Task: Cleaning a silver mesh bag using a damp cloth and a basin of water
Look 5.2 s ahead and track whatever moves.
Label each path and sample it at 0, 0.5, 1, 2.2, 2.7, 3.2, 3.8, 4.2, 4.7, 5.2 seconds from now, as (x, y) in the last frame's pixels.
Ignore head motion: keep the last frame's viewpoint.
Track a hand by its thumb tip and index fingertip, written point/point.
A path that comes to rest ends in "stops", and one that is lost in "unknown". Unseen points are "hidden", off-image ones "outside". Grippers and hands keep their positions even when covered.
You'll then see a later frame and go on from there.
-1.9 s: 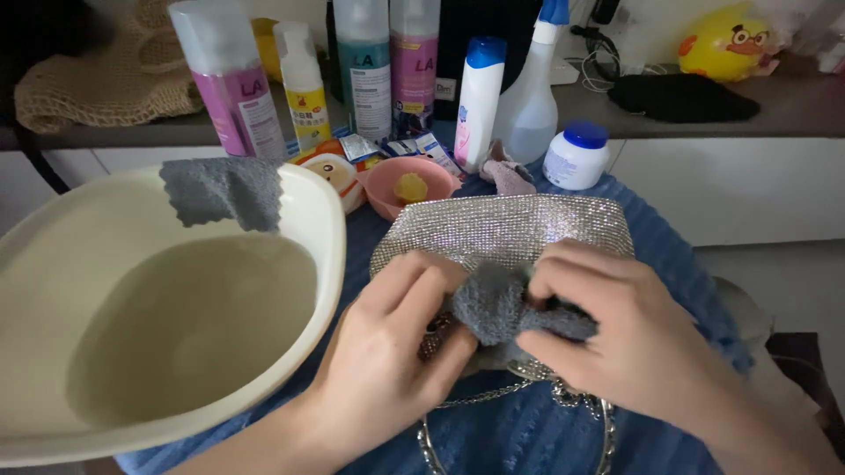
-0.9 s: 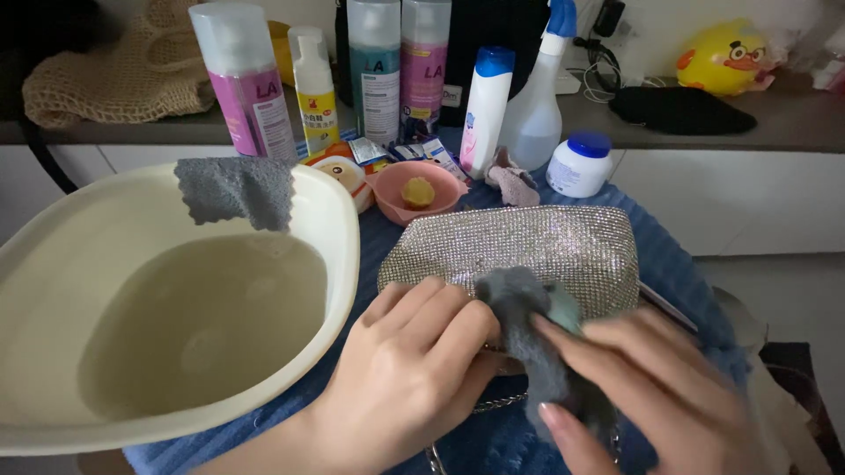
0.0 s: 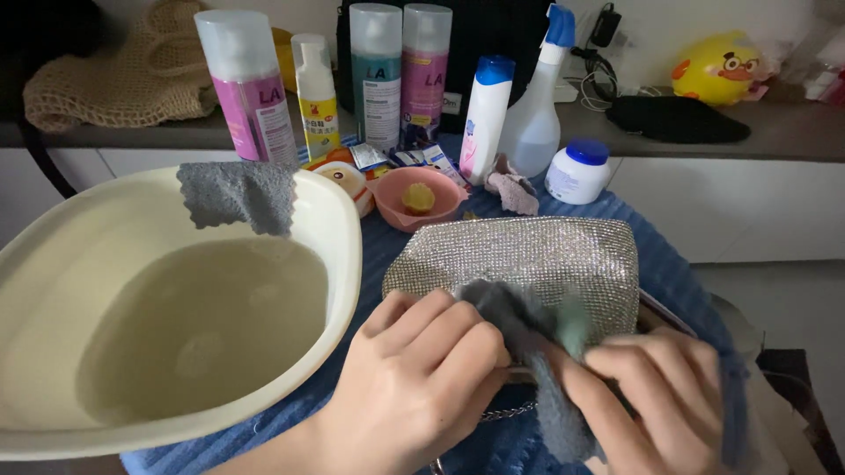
silver mesh bag: (512, 284) (513, 283) (517, 282) (516, 279) (504, 265) (508, 265) (509, 265) (509, 270) stops
gray and green cloth: (539, 346) (536, 347) (561, 351) (644, 330) (642, 270) (580, 327) (577, 339) (578, 340) (572, 366) (662, 340)
left hand: (511, 340)/(482, 360) (501, 335)/(472, 362) (492, 323)/(463, 353) (593, 322)/(615, 306) (547, 287)/(537, 281) (523, 290)/(520, 281) (514, 297)/(522, 279) (519, 310)/(524, 291) (525, 317)/(534, 294) (539, 336)/(536, 302)
right hand: (581, 377)/(538, 345) (551, 373)/(539, 360) (547, 398)/(582, 366) (650, 328)/(677, 376) (654, 275)/(643, 263) (619, 343)/(588, 347) (597, 355)/(576, 334) (588, 347)/(615, 373) (590, 399)/(571, 371) (691, 369)/(669, 302)

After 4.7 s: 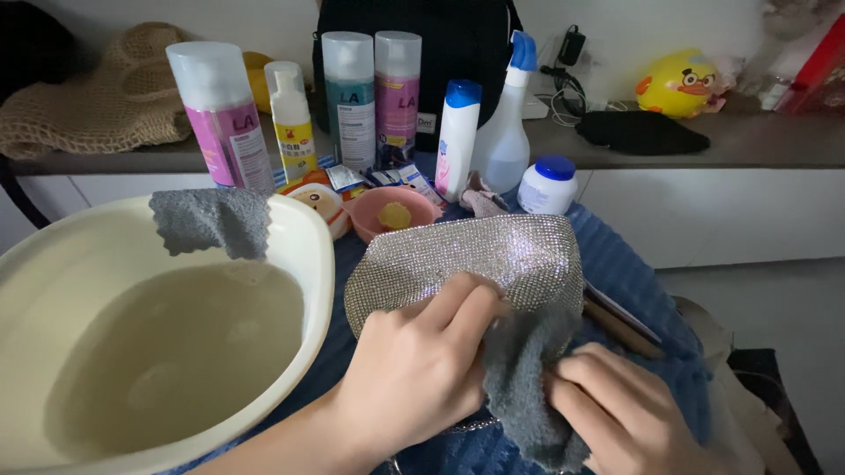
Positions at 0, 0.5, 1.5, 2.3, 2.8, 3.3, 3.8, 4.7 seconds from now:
silver mesh bag: (467, 293) (466, 294) (462, 317) stops
gray and green cloth: (531, 380) (621, 349) (232, 355) (215, 338) (187, 295) hidden hidden (183, 280)
left hand: (484, 335)/(490, 313) (498, 352)/(493, 320) (501, 392)/(485, 335) (497, 396)/(490, 317) (498, 394)/(487, 331) (497, 392)/(492, 320) (499, 394)/(489, 321) (499, 398)/(490, 329)
right hand: (546, 411)/(532, 384) (646, 376)/(626, 312) (260, 302)/(229, 320) (213, 350)/(198, 337) (173, 310)/(198, 296) (126, 286)/(208, 297) (105, 270)/(149, 272) (181, 303)/(163, 293)

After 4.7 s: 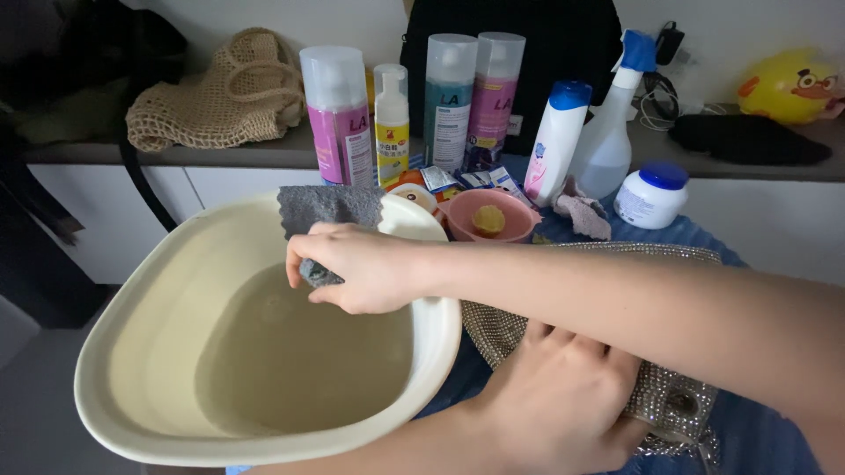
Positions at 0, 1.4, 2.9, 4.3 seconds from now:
gray and green cloth: (318, 273) (300, 237) (303, 223) (390, 225)
left hand: (640, 426)/(621, 349) (642, 428)/(631, 327) (639, 430)/(654, 327) (635, 436)/(655, 330)
right hand: (316, 295)/(301, 285) (272, 183)/(328, 240) (291, 226)/(288, 208) (400, 193)/(393, 175)

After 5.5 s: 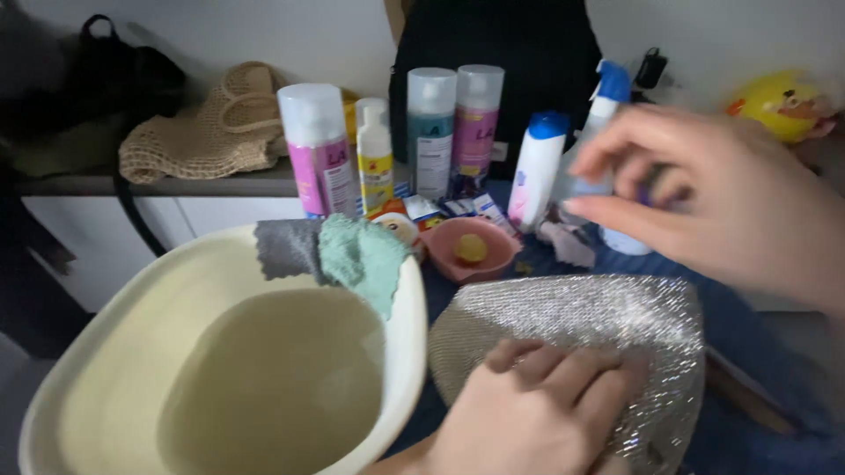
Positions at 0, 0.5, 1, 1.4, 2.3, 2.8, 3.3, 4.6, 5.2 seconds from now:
silver mesh bag: (574, 363) (600, 349) (597, 354) (643, 377) (643, 377) (602, 393) (592, 395) (598, 400) (592, 409)
pink and gray cloth: (565, 240) (572, 237) (638, 174) (752, 362) (727, 371) (680, 266) (543, 341) (479, 372) (594, 372)
left hand: (630, 444)/(639, 364) (619, 383)/(655, 371) (629, 393)/(651, 359) (720, 468)/(628, 264) (652, 387)/(626, 344) (563, 465)/(562, 462) (562, 468)/outside (558, 467)/outside outside/(502, 448)
right hand: (574, 215)/(579, 190) (570, 232)/(571, 215) (623, 129)/(648, 161) (693, 271)/(698, 307) (738, 271)/(710, 248) (681, 239)/(729, 246) (537, 437)/(480, 369) (502, 428)/(445, 387) (588, 379)/(646, 391)

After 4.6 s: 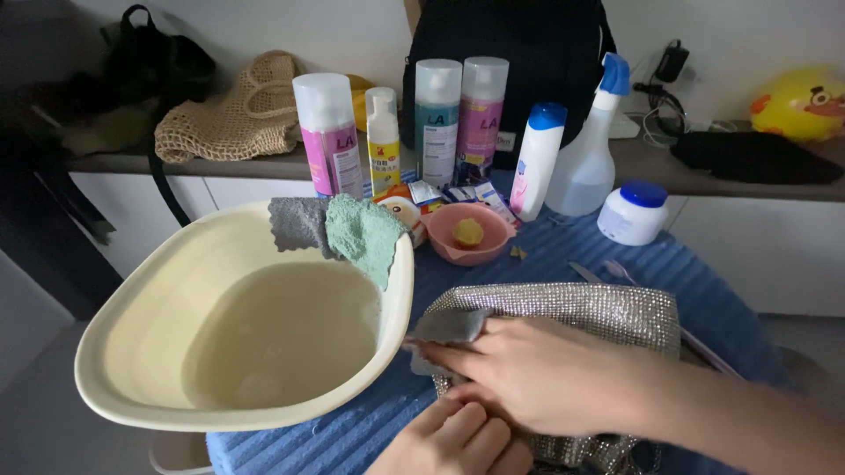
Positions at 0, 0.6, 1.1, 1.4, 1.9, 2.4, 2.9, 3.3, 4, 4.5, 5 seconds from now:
pink and gray cloth: (452, 340) (550, 342) (501, 387) (540, 404) (459, 397) (517, 419) (564, 235) (554, 338) (532, 411) (637, 421) (574, 416)
left hand: (510, 422)/(510, 445) (481, 436)/(464, 403) (473, 437)/(437, 406) (465, 453)/(448, 405) (455, 457)/(439, 389) (442, 436)/(443, 404) (510, 393)/(500, 401) (475, 391)/(479, 399) (471, 397)/(472, 384) (485, 410)/(472, 388) (479, 397)/(464, 379)
right hand: (466, 388)/(420, 351) (543, 347)/(590, 359) (504, 410)/(514, 414) (557, 431)/(565, 452) (514, 465)/(464, 465) outside/(567, 474) (616, 300)/(555, 299) (602, 381)/(539, 372) outside/(535, 445) outside/(629, 461) outside/(596, 466)

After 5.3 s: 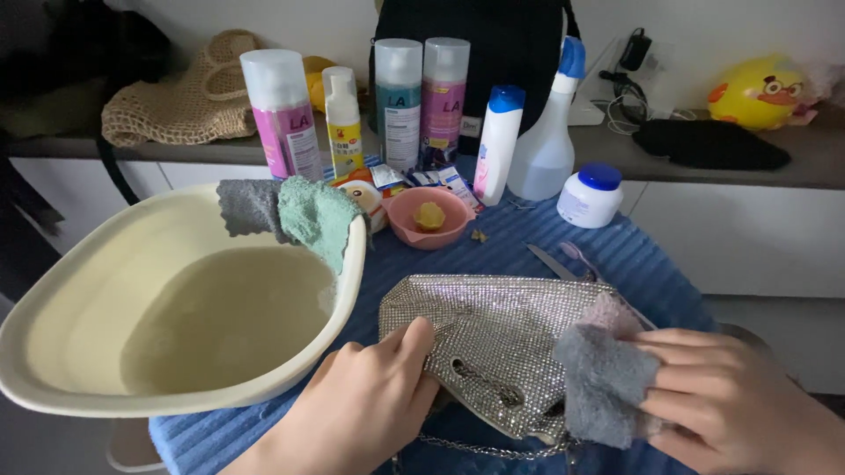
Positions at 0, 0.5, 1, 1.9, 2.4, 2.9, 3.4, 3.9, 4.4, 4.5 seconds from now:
pink and gray cloth: (605, 372) (401, 321) (435, 336) (422, 314) (458, 286) (573, 298) (646, 260) (522, 270) (570, 295) (567, 297)
left hand: (430, 372)/(413, 359) (432, 396)/(436, 403) (430, 397)/(432, 416) (429, 388)/(433, 405) (430, 386)/(432, 404) (436, 392)/(435, 402) (512, 408)/(537, 377) (485, 343)/(491, 336) (470, 336)/(473, 334) (470, 345)/(475, 325)
right hand: (631, 427)/(656, 419) (449, 345)/(423, 328) (484, 373)/(458, 329) (438, 295)/(414, 274) (499, 300)/(499, 288) (596, 323)/(625, 309) (690, 264)/(658, 229) (569, 286)/(540, 257) (547, 348)/(538, 313) (556, 340)/(547, 318)

